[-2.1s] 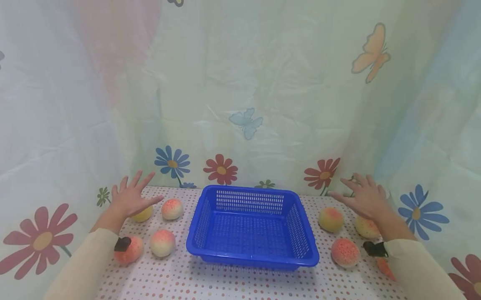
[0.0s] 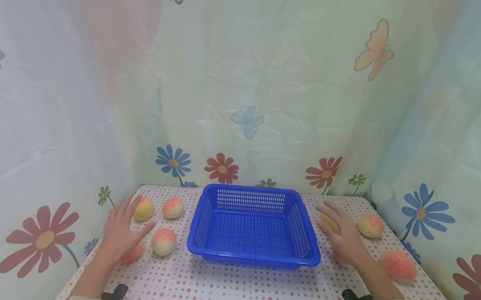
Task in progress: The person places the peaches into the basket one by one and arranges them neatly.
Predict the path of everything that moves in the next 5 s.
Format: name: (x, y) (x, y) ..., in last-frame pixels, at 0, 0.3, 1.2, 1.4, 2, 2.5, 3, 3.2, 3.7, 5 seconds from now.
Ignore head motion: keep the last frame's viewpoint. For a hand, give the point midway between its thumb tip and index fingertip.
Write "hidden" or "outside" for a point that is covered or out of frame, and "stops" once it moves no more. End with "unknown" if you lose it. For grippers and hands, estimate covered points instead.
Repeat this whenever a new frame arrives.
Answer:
reddish pink peach: (132, 252) (132, 252) (132, 252) (132, 252) (130, 248) (130, 247) (129, 247) (129, 246) (133, 237) (164, 216)
left hand: (158, 207) (154, 213) (144, 230) (143, 232) (143, 236) (142, 239) (140, 240) (139, 238) (145, 231) (175, 210)
right hand: (327, 214) (326, 216) (328, 223) (327, 224) (325, 228) (322, 230) stops

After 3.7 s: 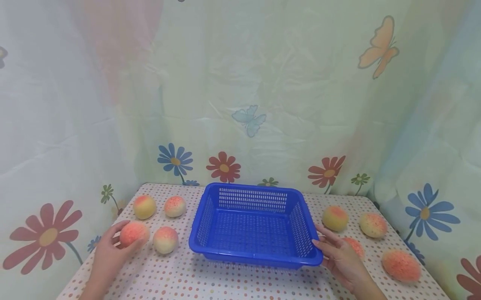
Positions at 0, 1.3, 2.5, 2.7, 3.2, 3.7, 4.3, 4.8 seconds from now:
reddish pink peach: (135, 235) (165, 215) (201, 203) (207, 201) (221, 198) (235, 197) (250, 196) (261, 193)
left hand: (147, 229) (177, 208) (212, 198) (217, 196) (232, 194) (246, 192) (261, 190) (271, 188)

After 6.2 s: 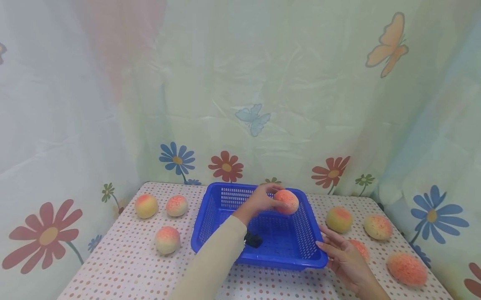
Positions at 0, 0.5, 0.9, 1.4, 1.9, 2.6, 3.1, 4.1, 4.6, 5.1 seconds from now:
reddish pink peach: (286, 203) (287, 209) (286, 212) (286, 214) stops
left hand: (296, 198) (297, 204) (297, 208) (295, 210) (293, 211) (293, 210) (296, 203) (282, 211) (261, 216) (238, 216)

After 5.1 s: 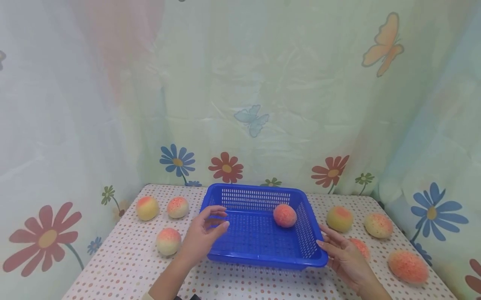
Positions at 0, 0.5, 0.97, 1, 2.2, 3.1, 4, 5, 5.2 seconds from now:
pale peach with pink top: (168, 242) (168, 242) (168, 242) (168, 242) (168, 242) (169, 241) (171, 240) (175, 232) (177, 230)
left hand: (238, 216) (211, 219) (184, 222) (183, 223) (176, 232) (180, 236) (181, 235) (186, 227) (187, 225)

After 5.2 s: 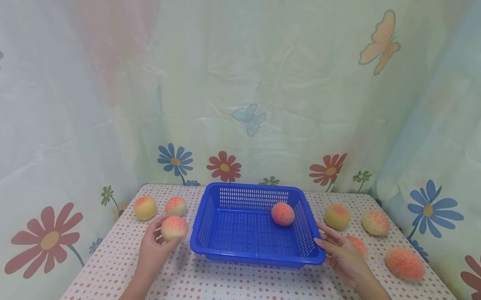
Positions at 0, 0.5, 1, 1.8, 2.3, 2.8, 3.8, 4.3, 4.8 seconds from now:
pale peach with pink top: (174, 229) (179, 225) (183, 221) (192, 216) (198, 212) (207, 208) (227, 197) (234, 194) (240, 191)
left hand: (185, 224) (189, 219) (193, 216) (202, 211) (208, 208) (217, 204) (237, 192) (243, 188) (251, 186)

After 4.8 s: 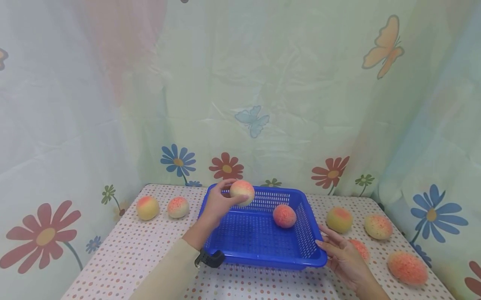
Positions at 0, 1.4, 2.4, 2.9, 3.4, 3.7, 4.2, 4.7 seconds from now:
pale peach with pink top: (242, 193) (252, 200) (253, 209) stops
left hand: (253, 188) (263, 194) (264, 205) (263, 209) (264, 207) (265, 207) (263, 208) (261, 206)

